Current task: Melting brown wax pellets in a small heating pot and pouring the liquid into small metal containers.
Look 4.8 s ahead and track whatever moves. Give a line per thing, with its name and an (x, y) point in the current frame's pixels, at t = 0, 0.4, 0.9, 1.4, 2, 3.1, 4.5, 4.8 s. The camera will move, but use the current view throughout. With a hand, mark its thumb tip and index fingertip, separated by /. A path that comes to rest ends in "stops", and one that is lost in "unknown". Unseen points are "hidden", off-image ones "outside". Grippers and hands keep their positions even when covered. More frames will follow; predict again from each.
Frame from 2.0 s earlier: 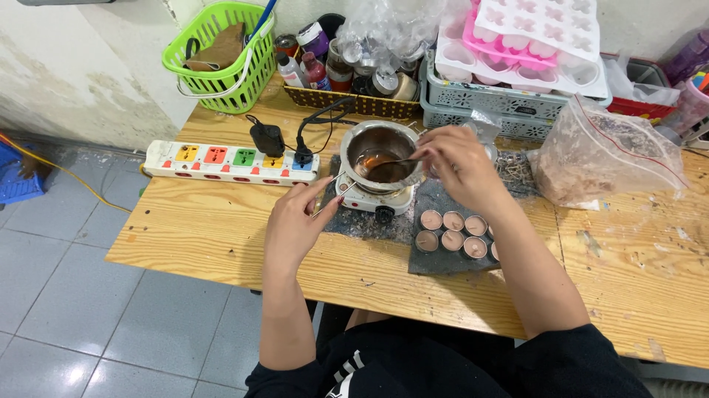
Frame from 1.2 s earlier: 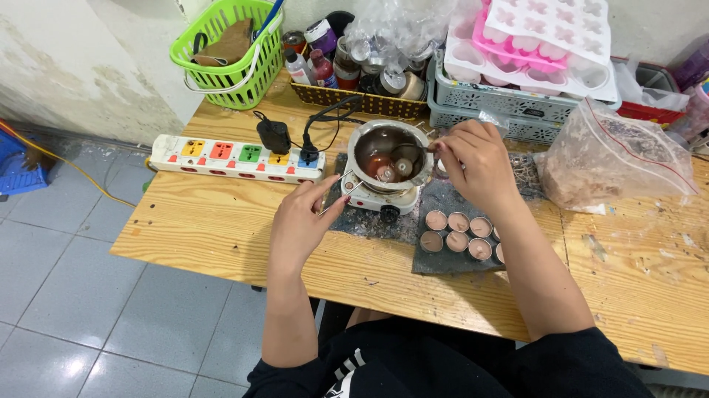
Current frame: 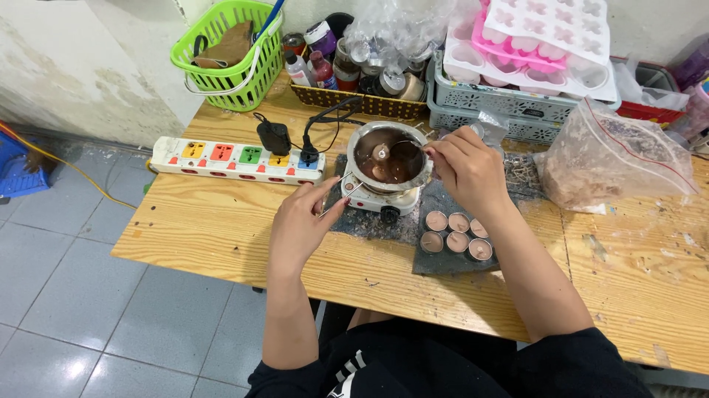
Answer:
metal spoon: (412, 145) (412, 159) (419, 150) (407, 146) (420, 131) (423, 165) (420, 149) (418, 148)
right hand: (430, 149)/(430, 146) (435, 154)/(429, 155) (442, 146)/(438, 144) (428, 150)/(424, 144) (457, 145)/(448, 136) (441, 149)/(434, 149) (437, 137)/(430, 139) (454, 125)/(441, 133)

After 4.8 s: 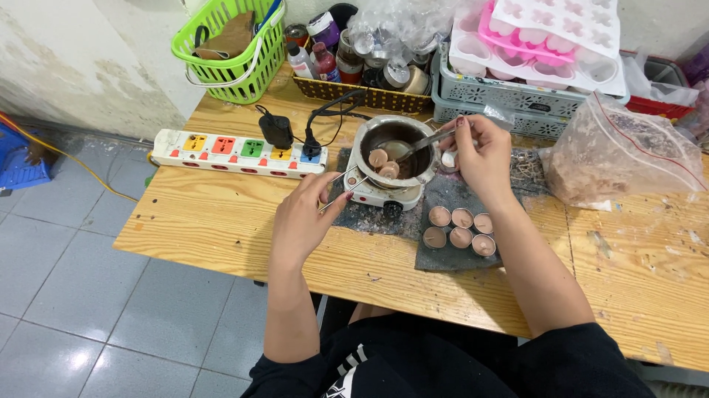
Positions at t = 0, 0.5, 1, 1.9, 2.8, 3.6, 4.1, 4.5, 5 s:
metal spoon: (422, 144) (420, 134) (415, 152) (423, 164) (428, 157) (429, 142) (426, 159) (426, 150) (426, 162)
right hand: (458, 121)/(445, 129) (449, 135)/(441, 132) (456, 125)/(441, 134) (447, 138)/(439, 148) (449, 149)/(455, 147) (456, 146)/(453, 141) (459, 132)/(444, 143) (466, 125)/(451, 135) (460, 133)/(446, 145)

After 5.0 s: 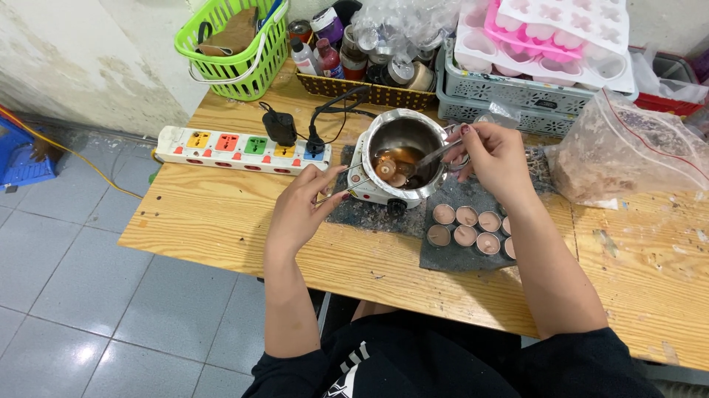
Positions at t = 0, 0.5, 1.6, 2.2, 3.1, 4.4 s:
small metal melting pot with wire handle: (405, 154) (405, 153) (405, 153) (402, 145) stops
metal tweezers: hidden hidden hidden (537, 226) (556, 198) (411, 148)
left hand: (347, 197)/(345, 165) (345, 196)/(344, 165) (346, 198)/(345, 165) (347, 192)/(341, 162) (328, 167)/(337, 157) (333, 178)/(338, 165)
right hand: (465, 128)/(450, 141) (457, 141)/(446, 140) (464, 126)/(449, 136) (541, 181)/(542, 178) (558, 213)/(560, 211) (447, 161)/(430, 146)

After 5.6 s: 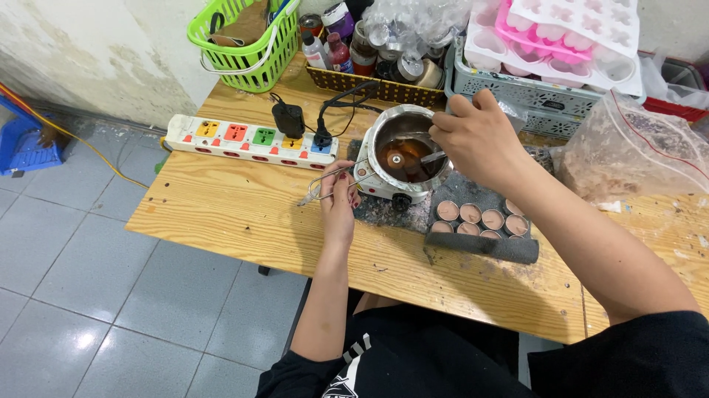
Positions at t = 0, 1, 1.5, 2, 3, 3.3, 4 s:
metal tweezers: (427, 134) (413, 138) (395, 142) (428, 130) (574, 169) (572, 186) (425, 161)
right hand: (454, 145)/(444, 136) (428, 148)/(429, 144) (423, 158)/(413, 150) (450, 142)/(447, 136) (575, 180)/(574, 181) (567, 192)/(573, 190) (438, 170)/(438, 155)

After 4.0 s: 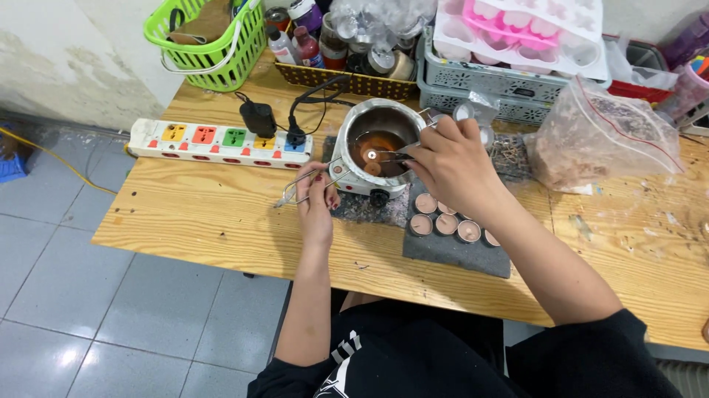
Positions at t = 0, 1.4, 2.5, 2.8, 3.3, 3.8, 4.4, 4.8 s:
metal tweezers: (395, 157) (383, 142) (418, 139) (420, 141) (424, 140) (432, 141) (478, 139) (521, 201)
left hand: (320, 177)/(323, 167) (324, 178)/(326, 168) (324, 178)/(327, 167) (326, 171)/(330, 162) (331, 168)/(337, 158) (332, 169)/(337, 159) (324, 172)/(328, 165) (319, 172)/(323, 165)
right hand: (410, 165)/(409, 150) (403, 150)/(404, 147) (427, 144)/(429, 133) (434, 146)/(436, 134) (433, 151)/(433, 145) (435, 147)/(435, 136) (493, 152)/(494, 142) (531, 214)/(536, 216)

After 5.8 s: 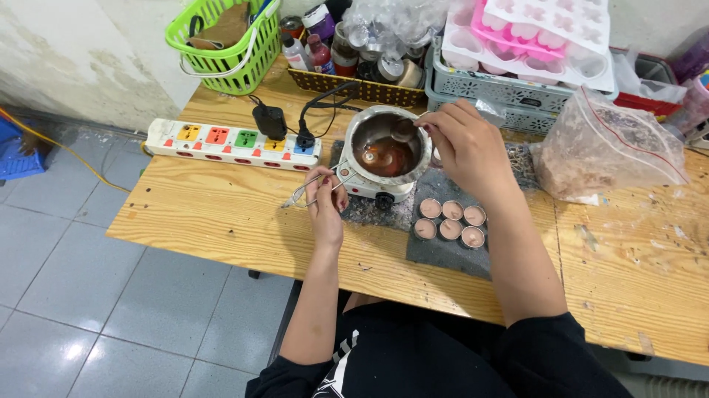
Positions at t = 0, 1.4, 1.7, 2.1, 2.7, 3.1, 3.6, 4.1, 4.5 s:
metal spoon: (413, 125) (410, 149) (408, 139) (401, 146) (412, 137) (407, 135) (403, 145) (408, 150) (415, 141)
left hand: (328, 181)/(332, 173) (329, 183)/(332, 174) (330, 183)/(333, 174) (331, 183)/(333, 174) (320, 164)/(330, 162) (319, 165)/(332, 164) (321, 172)/(336, 170) (321, 178)/(334, 179) (326, 181)/(337, 180)
right hand: (428, 128)/(421, 122) (443, 117)/(429, 130) (445, 115)/(433, 120) (424, 144)/(415, 141) (426, 135)/(423, 134) (426, 135)/(421, 132) (424, 139)/(414, 138) (435, 134)/(425, 136) (443, 129)/(437, 130)

